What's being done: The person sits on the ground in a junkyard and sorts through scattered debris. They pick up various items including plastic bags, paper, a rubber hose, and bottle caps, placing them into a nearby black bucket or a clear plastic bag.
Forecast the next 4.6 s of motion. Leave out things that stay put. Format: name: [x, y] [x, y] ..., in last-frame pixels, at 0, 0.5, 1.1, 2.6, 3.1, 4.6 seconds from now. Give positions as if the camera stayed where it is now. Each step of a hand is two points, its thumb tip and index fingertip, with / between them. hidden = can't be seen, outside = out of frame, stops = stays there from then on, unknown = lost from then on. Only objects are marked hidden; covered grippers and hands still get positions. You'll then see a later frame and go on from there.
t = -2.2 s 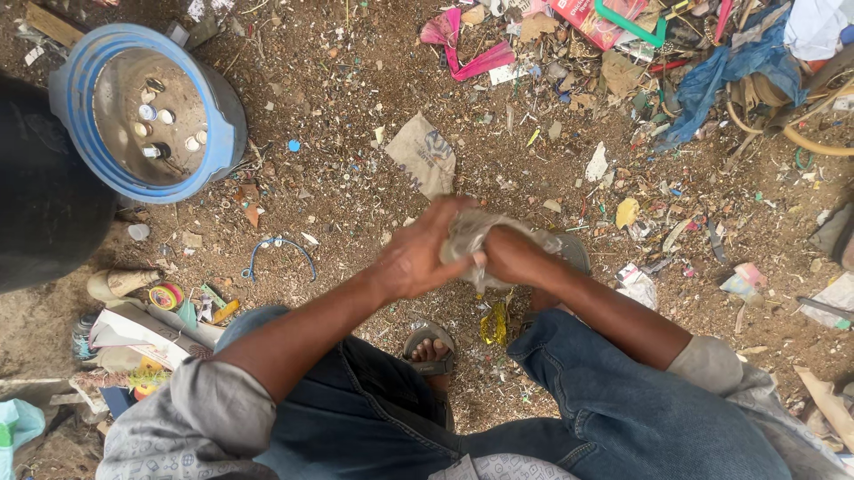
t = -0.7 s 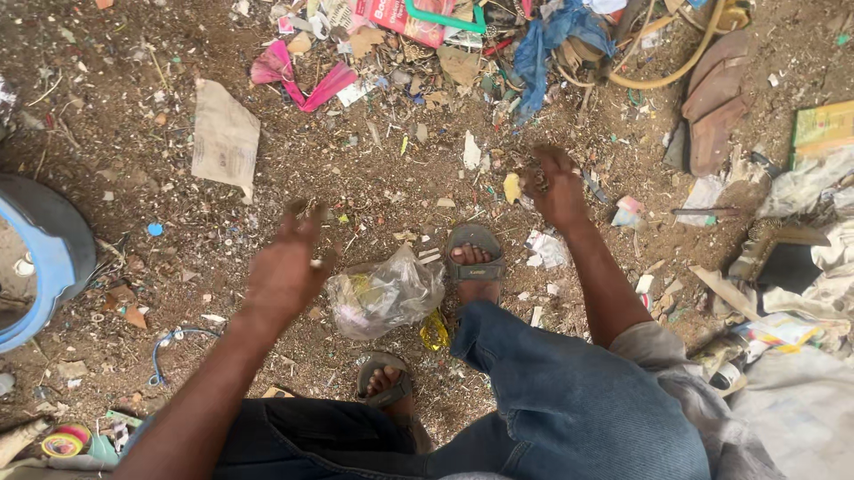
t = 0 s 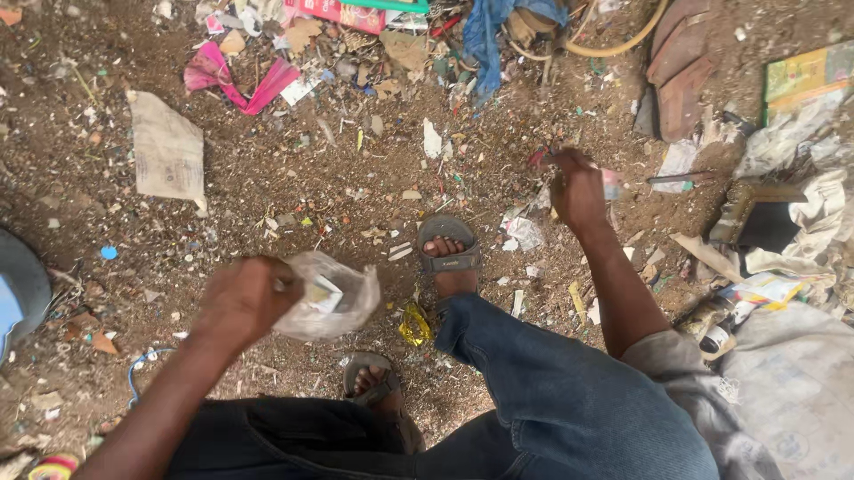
clear plastic bag: [324, 296] [163, 255] [198, 229] [257, 262] [286, 228] [289, 211]
round brown disc: hidden hidden hidden hidden [501, 170] [249, 177]
small yellow scrap: [521, 198] [561, 204] stops
left hand: [295, 290]/[289, 289] [123, 288]/[128, 261] [152, 262]/[160, 234] [219, 290]/[236, 264] [250, 258]/[238, 225] [235, 179]/[239, 169]
right hand: [558, 177]/[541, 163] [435, 150]/[421, 147] [595, 210]/[592, 197] [521, 99]/[518, 73] [511, 182]/[512, 163] [275, 218]/[208, 133]

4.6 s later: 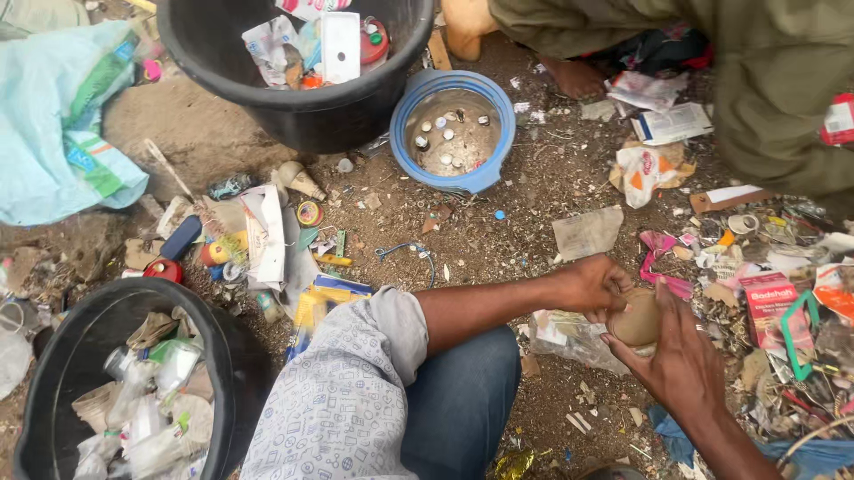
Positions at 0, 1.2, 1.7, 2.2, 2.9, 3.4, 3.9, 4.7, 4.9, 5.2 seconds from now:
tattered blue plastic strip: [761, 453] [761, 453] [739, 458] outside outside outside outside outside outside outside
torn brown cardboard scrap: hidden hidden hidden hidden [618, 438] [628, 424] [612, 426] [607, 407] [563, 443] [524, 457]
thin beige hose loop: outside outside [851, 457] outside outside stops
left hand: [629, 308]/[628, 305] [628, 411]/[655, 395] [601, 411]/[621, 395] [584, 417]/[606, 417] outside [633, 445]/[630, 442] outside/[568, 465] [600, 409]/[597, 406] [565, 456]/[553, 442] [509, 450]/[522, 450]
right hand: [615, 342]/[665, 289] [840, 454]/[836, 450] [769, 475]/[782, 468] outside outside outside/[624, 478] outside outside outside outside

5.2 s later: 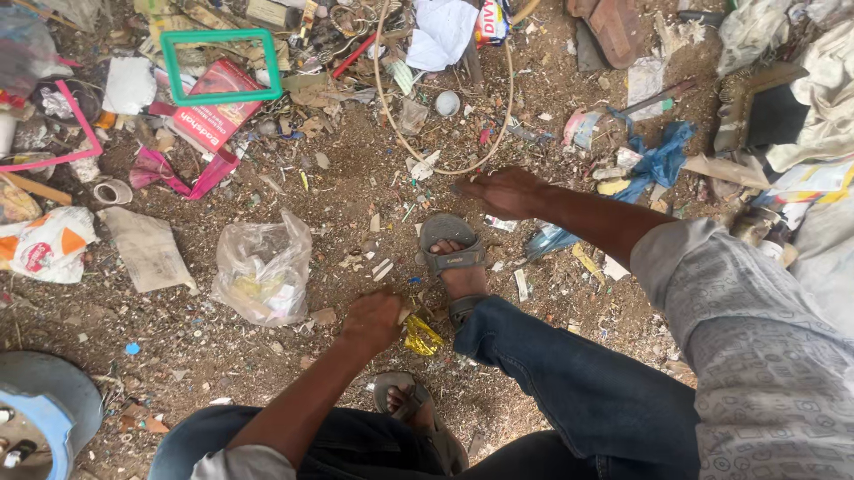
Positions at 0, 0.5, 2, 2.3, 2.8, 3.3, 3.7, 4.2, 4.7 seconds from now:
torn brown cardboard scrap: [403, 315] [388, 303] [384, 215] [360, 216] [329, 249] [358, 247] [354, 246] [336, 233] [203, 233]
small white light bulb: [447, 103] [447, 103] hidden [455, 152] [440, 178] [471, 161] [455, 186] [432, 220] [270, 224]
left hand: [395, 331]/[400, 311] [375, 311]/[386, 289] [382, 226]/[371, 203] [366, 225]/[364, 212] [335, 257]/[337, 249] [359, 261]/[363, 249] [365, 254]/[363, 246] [357, 239]/[356, 232] [218, 243]/[174, 217]
right hand: [492, 195]/[470, 182] [449, 177]/[422, 169] [443, 168]/[436, 160] [453, 154]/[446, 151] [437, 194]/[437, 195] [457, 170]/[479, 176] [463, 220]/[463, 219] [414, 214]/[419, 220] [227, 190]/[236, 212]

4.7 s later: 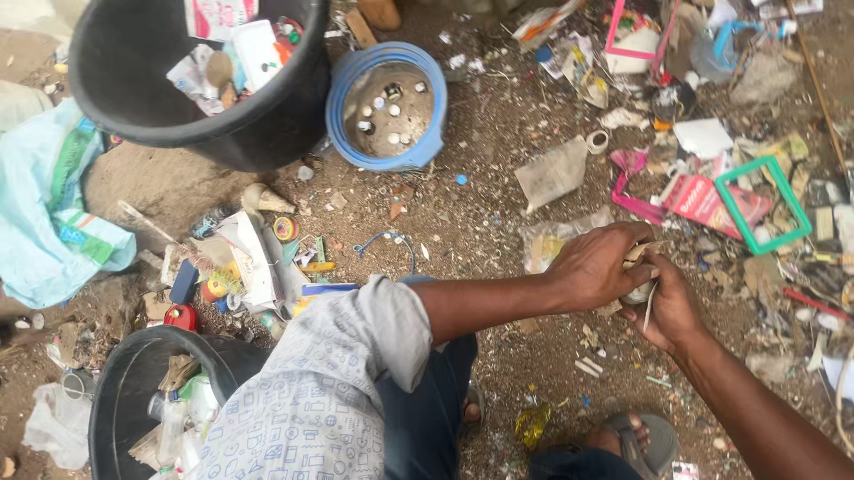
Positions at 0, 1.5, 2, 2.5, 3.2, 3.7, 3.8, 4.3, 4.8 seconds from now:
torn brown cardboard scrap: [638, 252] [331, 332] [341, 329] stops
small dark blue cap: hidden hidden hidden hidden [742, 358] [820, 367] [784, 360] [599, 321] [609, 357]
left hand: [649, 273]/[653, 233] [324, 323]/[320, 319] [318, 331]/[278, 312] unknown
right hand: [656, 249]/[627, 254] [639, 235]/[638, 224] [714, 308]/[712, 295] [708, 337]/[701, 322] [728, 348]/[729, 330] [817, 340]/[829, 339] [804, 355]/[812, 359] [567, 314]/[567, 294] [589, 341]/[587, 337]

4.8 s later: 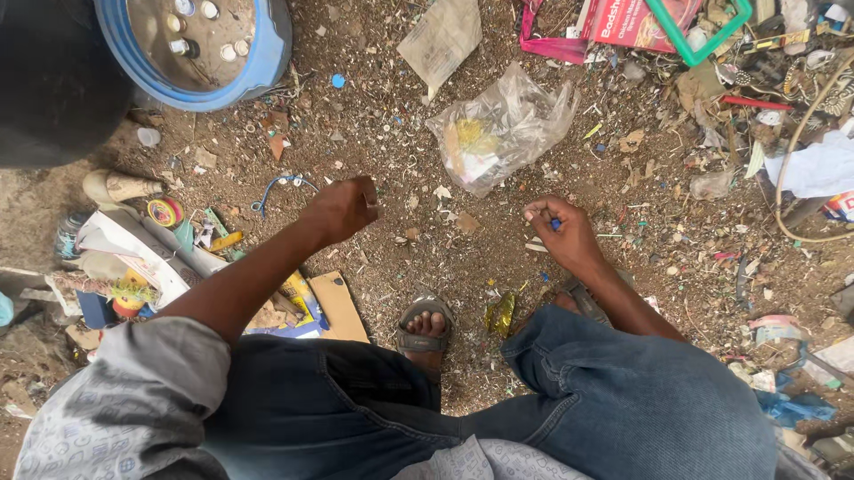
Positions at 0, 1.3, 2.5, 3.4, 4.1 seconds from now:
small dark blue cap: [555, 224] [601, 215] hidden hidden hidden
left hand: [382, 216]/[371, 207] [223, 117]/[202, 96] [252, 195]/[234, 147] [290, 200]/[280, 154] [314, 198]/[305, 153]
right hand: [532, 215]/[529, 211] [591, 216]/[578, 191] [736, 169]/[729, 152] [722, 170]/[713, 152] [586, 243]/[587, 223]

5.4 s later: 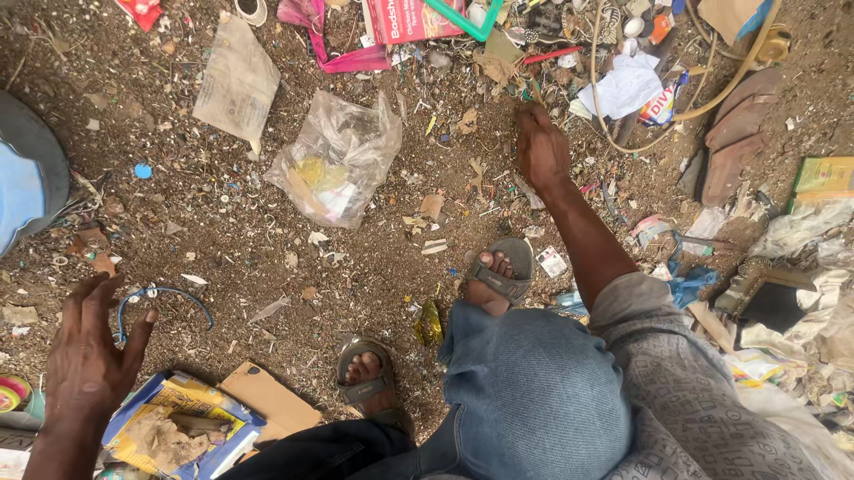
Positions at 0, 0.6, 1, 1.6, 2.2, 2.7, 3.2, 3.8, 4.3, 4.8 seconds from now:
green rectangular plastic frame: [464, 4] [464, 4] [464, 4] [464, 4] [464, 4] [464, 4] [464, 4] outside [306, 101] hidden
green bottle cap: [526, 95] [534, 102] [549, 149] hidden hidden [525, 205] [449, 199] [333, 188] hidden hidden
left hand: [152, 318]/[113, 279] [154, 315]/[115, 272] [159, 312]/[119, 271] [151, 322]/[109, 283] [161, 311]/[125, 272] [232, 303]/[226, 277] [364, 176]/[402, 171] [323, 160]/[325, 131] [296, 99]/[317, 124] unknown
right hand: [530, 126]/[515, 118] [531, 110]/[529, 97] [556, 143]/[546, 140] [518, 113]/[517, 118] [529, 155]/[526, 164] [517, 175]/[506, 183] [376, 214]/[380, 199] outside [378, 116]/[359, 91] [449, 140]/[438, 128]

